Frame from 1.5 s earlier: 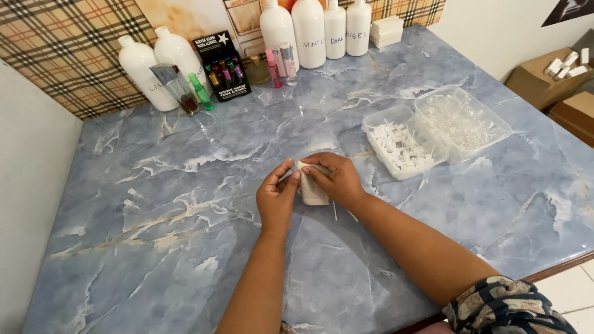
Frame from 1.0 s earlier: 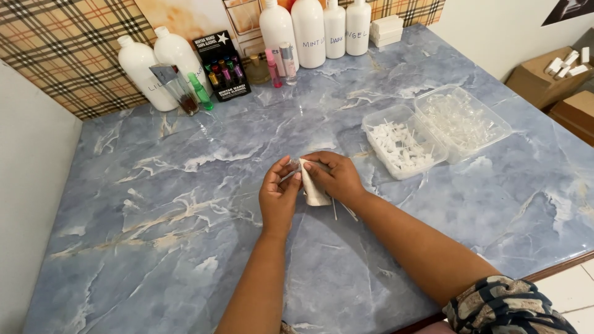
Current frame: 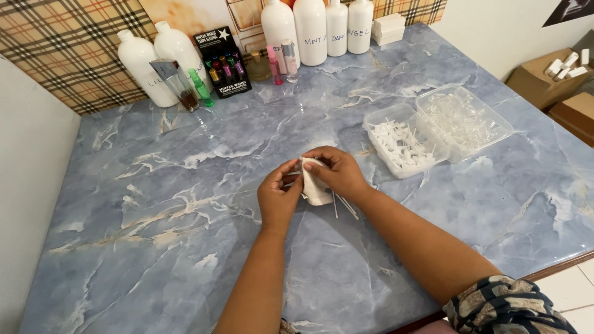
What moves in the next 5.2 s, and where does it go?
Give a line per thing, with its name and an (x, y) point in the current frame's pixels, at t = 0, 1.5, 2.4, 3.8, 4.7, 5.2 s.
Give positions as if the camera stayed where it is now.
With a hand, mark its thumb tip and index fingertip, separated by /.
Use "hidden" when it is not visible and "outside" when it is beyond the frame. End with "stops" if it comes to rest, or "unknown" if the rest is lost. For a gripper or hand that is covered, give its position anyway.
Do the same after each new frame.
small beige cloth: (316, 185) (321, 187) (316, 188) (319, 185) (318, 192) (317, 216)
left hand: (304, 177)/(296, 159) (294, 169)/(294, 162) (295, 168)/(294, 161) (302, 172)/(296, 155) (301, 171)/(297, 158) (291, 169)/(286, 157)
right hand: (305, 166)/(304, 156) (305, 171)/(305, 161) (306, 167)/(304, 158) (303, 168)/(303, 157) (302, 167)/(302, 159) (296, 198)/(299, 190)

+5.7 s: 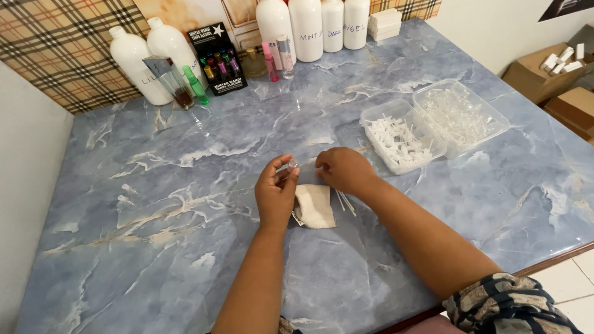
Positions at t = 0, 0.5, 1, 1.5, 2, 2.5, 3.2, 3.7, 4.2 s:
small clear glass vial: (290, 166) (296, 172) (296, 171) (312, 183) (311, 181) (281, 171) (287, 168) stops
white cotton swab: hidden (325, 177) (313, 160) (327, 154) (320, 160) (298, 162) stops
left hand: (296, 171)/(289, 157) (305, 177)/(300, 162) (304, 176)/(300, 162) (323, 185)/(318, 171) (323, 184)/(319, 169) (294, 170)/(284, 156) (293, 171)/(288, 161) stops
right hand: (320, 171)/(319, 167) (331, 186)/(325, 176) (324, 156)/(322, 144) (330, 134)/(333, 127) (322, 140)/(329, 134) (308, 157)/(310, 151) (305, 165)/(303, 163) stops

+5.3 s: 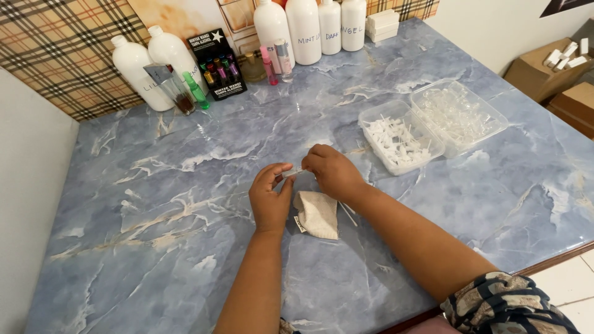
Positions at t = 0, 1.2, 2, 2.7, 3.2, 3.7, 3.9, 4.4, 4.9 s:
white cotton swab: (301, 172) (301, 167) (299, 169) (302, 162) (307, 164) (315, 173) (314, 182) (310, 184) (310, 184)
right hand: (309, 165)/(308, 169) (307, 162)/(307, 163) (308, 165)/(308, 166) (313, 159)/(312, 159) (316, 162)/(315, 162) (326, 169)/(323, 170) (322, 176)/(322, 175) (305, 173)/(302, 166) (303, 170)/(301, 163)

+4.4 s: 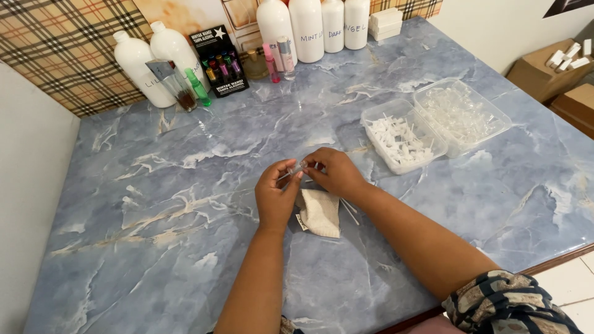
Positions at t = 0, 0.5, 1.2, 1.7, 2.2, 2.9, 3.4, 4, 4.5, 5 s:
left hand: (302, 173)/(294, 160) (299, 172)/(294, 160) (299, 175)/(296, 161) (299, 180)/(297, 165) (303, 182)/(294, 160) (307, 189)/(290, 159) (293, 176)/(272, 148) (376, 141)/(381, 127) (386, 148)/(387, 149) (386, 145)/(388, 145)
right hand: (307, 171)/(304, 164) (306, 168)/(304, 161) (308, 169)/(305, 164) (307, 173)/(305, 166) (309, 175)/(307, 167) (311, 181)/(314, 179) (310, 164)/(311, 160) (394, 119)/(395, 113) (393, 155)/(396, 147) (397, 148)/(398, 143)

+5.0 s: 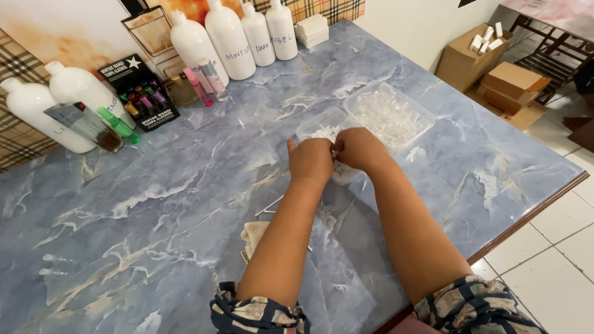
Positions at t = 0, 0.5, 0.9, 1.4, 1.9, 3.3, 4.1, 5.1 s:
white spray pump with tube: hidden (329, 134) (327, 129) (305, 141) (251, 177) (237, 210) (238, 206) (240, 205)
left hand: (325, 158)/(328, 157) (329, 145)/(327, 125) (329, 141)/(325, 120) (298, 143)/(293, 121) (246, 182)/(241, 169) (235, 218)/(223, 196) (235, 214)/(226, 195) (237, 216)/(230, 198)
right hand: (338, 158)/(339, 152) (334, 140)/(333, 133) (336, 134)/(333, 128) (314, 143)/(310, 137) (258, 183)/(257, 174) (244, 211)/(241, 208) (250, 204)/(246, 201) (251, 204)/(246, 200)

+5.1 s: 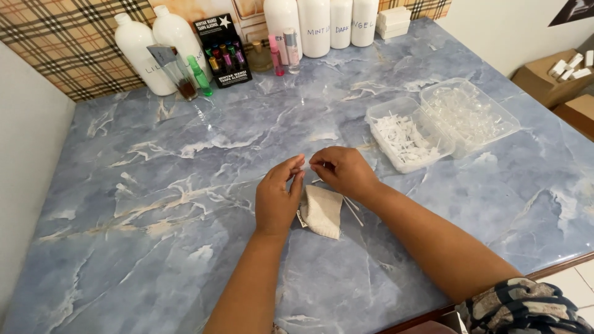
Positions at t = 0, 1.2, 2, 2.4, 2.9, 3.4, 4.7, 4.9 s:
white cotton swab: (316, 181) (316, 181) (316, 181) (316, 181) (312, 176) (309, 170) (316, 181) (317, 182)
white spray pump with tube: (306, 165) (306, 168) (306, 162) (296, 165) (289, 167) (295, 168) (290, 169) (288, 167)
left hand: (303, 174)/(301, 155) (302, 176)/(303, 160) (305, 176)/(298, 156) (296, 171)/(294, 161) (293, 169)/(289, 164) (299, 171)/(296, 167) (294, 169)/(290, 165) (292, 169)/(288, 164)
right hand: (315, 167)/(311, 162) (315, 170)/(312, 166) (313, 168)/(308, 156) (339, 182)/(340, 181) (329, 177)/(330, 176) (315, 170)/(318, 171) (326, 180)/(328, 179) (319, 179)/(318, 177)

